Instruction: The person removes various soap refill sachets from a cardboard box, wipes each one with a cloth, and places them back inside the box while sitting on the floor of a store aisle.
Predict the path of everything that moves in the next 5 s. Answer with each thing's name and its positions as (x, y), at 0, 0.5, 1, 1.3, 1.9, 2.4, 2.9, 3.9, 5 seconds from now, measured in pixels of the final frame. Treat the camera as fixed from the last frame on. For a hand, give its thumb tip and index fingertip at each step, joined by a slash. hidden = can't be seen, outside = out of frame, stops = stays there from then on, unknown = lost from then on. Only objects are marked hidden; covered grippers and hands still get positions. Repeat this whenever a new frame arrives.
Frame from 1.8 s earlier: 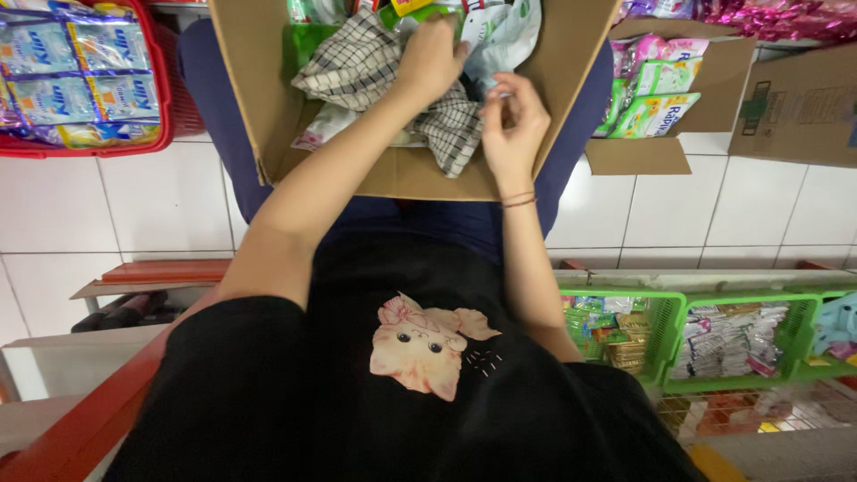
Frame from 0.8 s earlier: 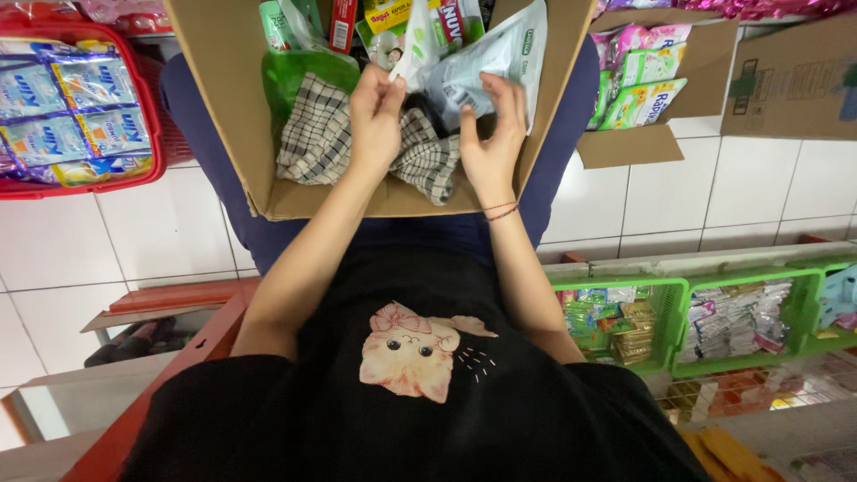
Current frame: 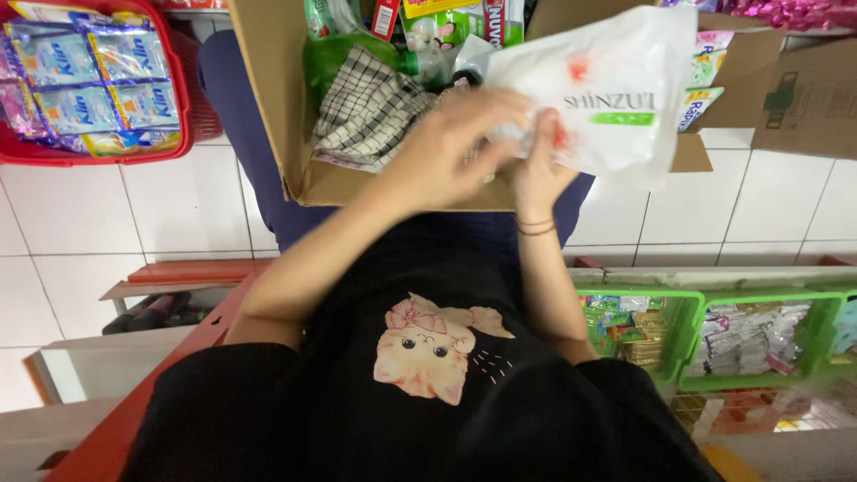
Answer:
white Shinzu'i soap refill pouch: (592, 94) (603, 99) (601, 102) (588, 102) (518, 24) (579, 54) (657, 97) (616, 94) (583, 85)
black and white checkered cloth: (375, 110) (415, 131) (403, 73) (394, 34) stops
olive green cloth: hidden hidden (426, 138) (447, 129) (556, 100) (588, 128) (505, 145) (605, 181) (629, 171)
left hand: (506, 140)/(509, 127) (405, 138)/(433, 104) unknown
right hand: (545, 127)/(549, 114) (566, 126)/(582, 102) (593, 133)/(593, 105) (591, 128)/(592, 97) (560, 153)/(540, 111) (609, 145)/(574, 90) (742, 130)/(713, 67) (685, 111)/(648, 65) (677, 101)/(636, 35)

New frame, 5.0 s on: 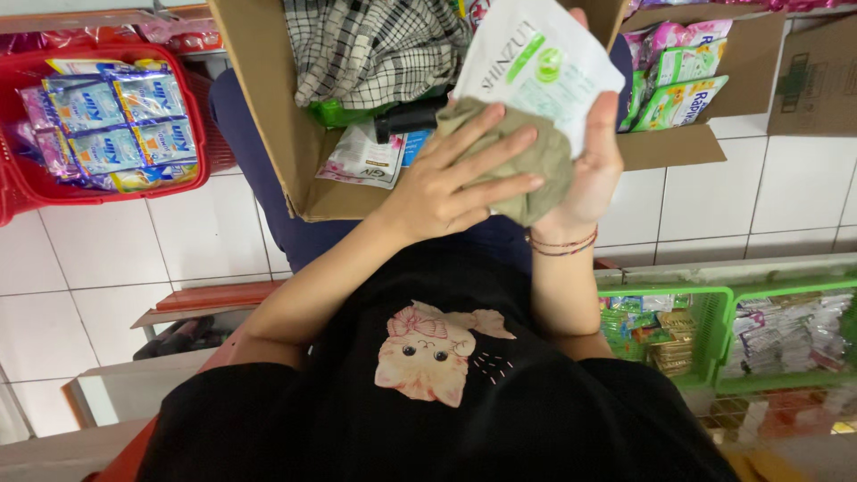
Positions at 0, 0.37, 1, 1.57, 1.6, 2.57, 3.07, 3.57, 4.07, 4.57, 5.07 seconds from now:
white Shinzu'i soap refill pouch: (536, 83) (579, 91) (568, 101) (532, 85) (526, 90) (476, 156) (552, 109) (540, 99) (536, 139) (511, 100) (509, 126)
black and white checkered cloth: (375, 51) (375, 51) (379, 55) (474, 145) (473, 140) (409, 133) (401, 204) (426, 229) (417, 198) (418, 184) (416, 125)
olive green cloth: (509, 158) (446, 164) (367, 160) (367, 160) (367, 160) (367, 160) (367, 160) (367, 160) (367, 160) hidden hidden
left hand: (500, 193)/(537, 179) (455, 184)/(489, 183) (376, 93)/(363, 18) (466, 206)/(490, 156) (480, 216)/(498, 160) (462, 193)/(464, 163) (417, 235)/(411, 198) (447, 261)/(396, 196) (457, 254)/(412, 175) (467, 253)/(480, 246) (476, 206)/(475, 149)
right hand: (625, 90)/(580, 30) (682, 101)/(650, 33) (660, 122)/(626, 64) (574, 120)/(535, 58) (566, 123)/(523, 61) (511, 132)/(460, 105) (661, 111)/(616, 52) (529, 138)/(526, 91) (559, 151)/(501, 115) (548, 142)/(518, 98) (506, 162)/(470, 134)

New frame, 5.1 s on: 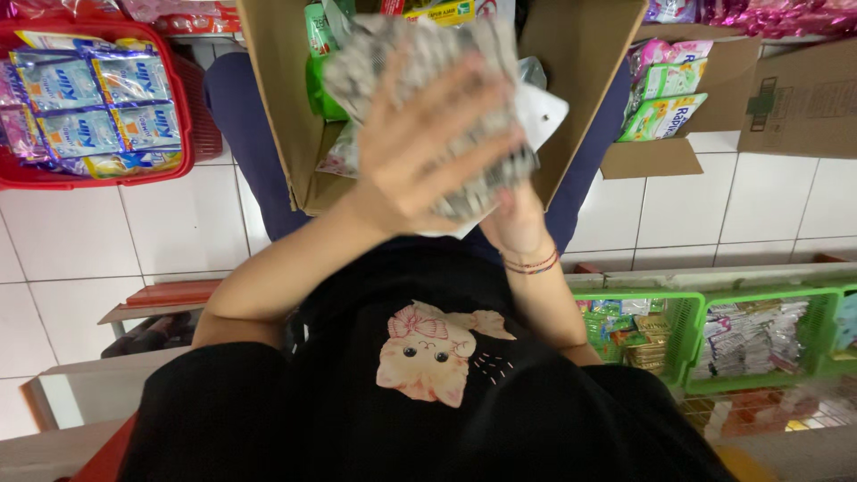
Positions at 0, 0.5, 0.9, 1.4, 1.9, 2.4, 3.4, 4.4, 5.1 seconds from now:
white Shinzu'i soap refill pouch: (525, 120) (481, 183) (576, 98) (552, 121) (565, 7) outside outside outside outside
black and white checkered cloth: (435, 114) (436, 84) (434, 147) (429, 124) (470, 121) stops
left hand: (502, 195)/(506, 138) (502, 174)/(510, 119) (469, 191)/(478, 163) (494, 183)/(487, 106) (530, 83)/(501, 17) outside outside outside outside
right hand: (522, 156)/(484, 127) (523, 152)/(485, 136) (646, 108)/(603, 59) (559, 160)/(590, 91) (561, 95)/(640, 29) outside outside outside outside

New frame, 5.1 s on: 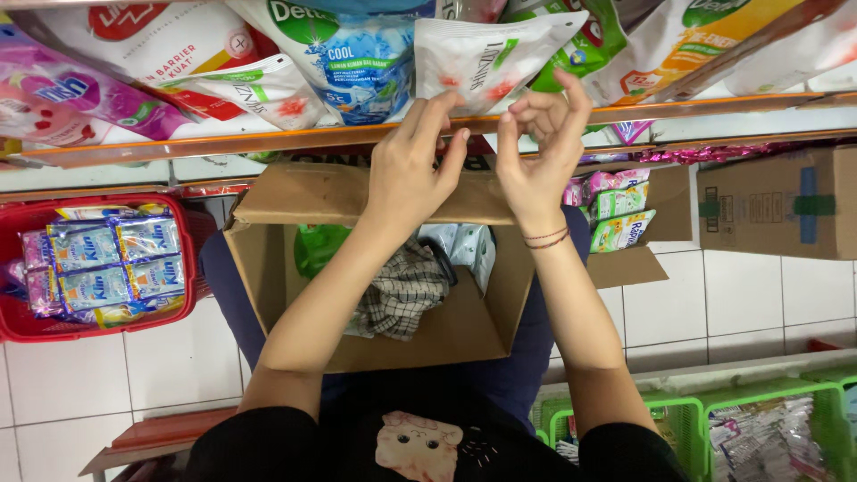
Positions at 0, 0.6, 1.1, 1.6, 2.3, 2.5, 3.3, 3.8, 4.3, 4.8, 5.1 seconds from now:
blue Dettol soap refill pouch: (463, 249) (463, 249) (463, 249) (453, 235) (397, 294) (393, 296) (408, 297) (492, 264) (530, 260) (523, 262) (507, 266)
black and white checkered cloth: (402, 289) (402, 289) (402, 289) (402, 289) (402, 289) (402, 289) (402, 289) (402, 289) (412, 250) (366, 254) (366, 254)
olive green cloth: hidden hidden hidden hidden hidden hidden hidden hidden (409, 268) (410, 263) (416, 226)
left hand: (463, 133)/(458, 100) (424, 235)/(424, 226) (425, 210)/(420, 205) (422, 207)/(412, 205) (381, 314)/(376, 321) (396, 336)/(389, 346) (406, 262)/(386, 238) (390, 223)/(388, 209) (404, 244)/(422, 214) (396, 270)/(402, 254) (405, 238)/(408, 229)
right hand: (509, 112)/(556, 77) (529, 200)/(544, 188) (511, 266)/(516, 256) (515, 262)/(519, 253) (469, 237)/(417, 236) (444, 235)/(409, 233) (453, 273)/(430, 248) (555, 276)/(531, 238) (603, 279)/(575, 240) (593, 280)/(565, 241) (574, 276)/(546, 236)

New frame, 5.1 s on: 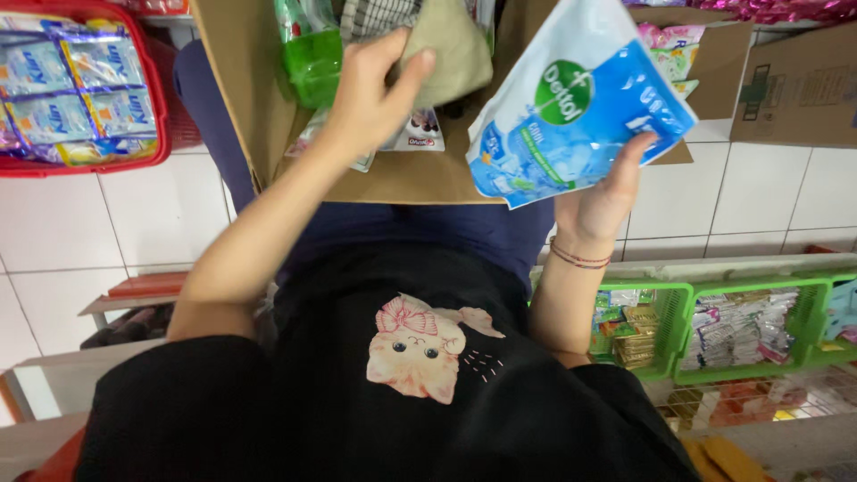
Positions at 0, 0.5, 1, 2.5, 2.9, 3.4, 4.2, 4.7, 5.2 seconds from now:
blue Dettol soap refill pouch: (576, 107) (508, 118) (524, 113) (591, 75) (568, 88) (543, 107) (633, 91) (623, 100) (586, 98)
black and white checkered cloth: (378, 19) (378, 19) (378, 19) (378, 19) (378, 19) (378, 19) (378, 19) (400, 33) (458, 49)
olive green cloth: (447, 54) (555, 103) (535, 4) (469, 125) (455, 109) (524, 10) (458, 133) (424, 145) (424, 145)
left hand: (429, 76)/(432, 67) (531, 134)/(565, 80) (498, 65)/(519, 1) (446, 168)/(476, 145) (440, 155)/(469, 111) (530, 56)/outside (452, 171)/(472, 160) (419, 94)/(439, 43) (405, 89)/(425, 28)
right hand: (650, 138)/(618, 85) (549, 149)/(537, 100) (594, 120)/(556, 68) (663, 114)/(617, 31) (626, 101)/(585, 50) (562, 144)/(524, 88) (741, 134)/(702, 61) (704, 155)/(677, 97) (652, 140)/(616, 81)

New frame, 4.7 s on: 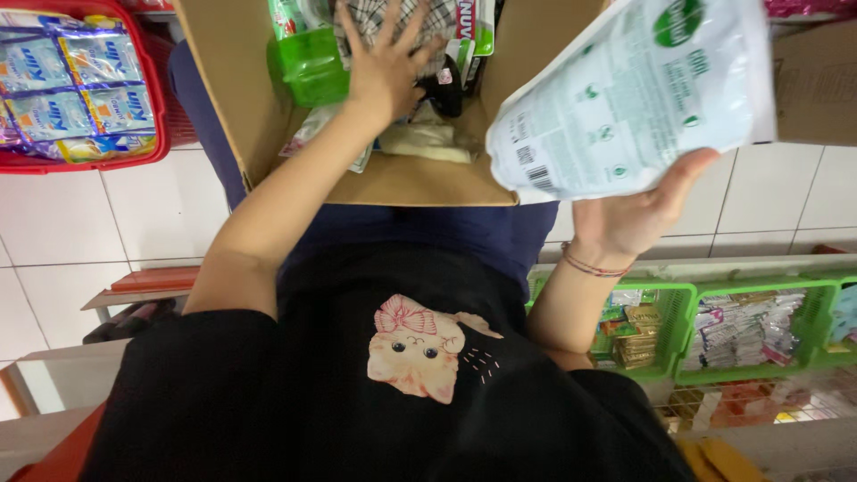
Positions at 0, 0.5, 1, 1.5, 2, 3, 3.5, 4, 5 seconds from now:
blue Dettol soap refill pouch: (629, 100) (592, 98) (515, 141) (518, 110) (590, 80) (566, 108) (575, 97) (514, 85) (496, 141)
black and white checkered cloth: (399, 29) (451, 51) (496, 77) (458, 80) (440, 187) (428, 126) (521, 213) (503, 164) outside
left hand: (420, 90)/(441, 39) (405, 87)/(425, 24) (509, 155)/(496, 68) (483, 161)/(483, 90) (444, 211)/(460, 192) (431, 221)/(409, 133) (489, 239)/(498, 217) (485, 202)/(534, 188) (371, 39)/outside
right hand: (711, 160)/(685, 99) (659, 143)/(623, 82) (567, 136)/(515, 102) (598, 129)/(535, 83) (690, 118)/(639, 50) (635, 122)/(612, 60) (606, 141)/(557, 78) (587, 162)/(527, 106) (549, 136)/(508, 66)

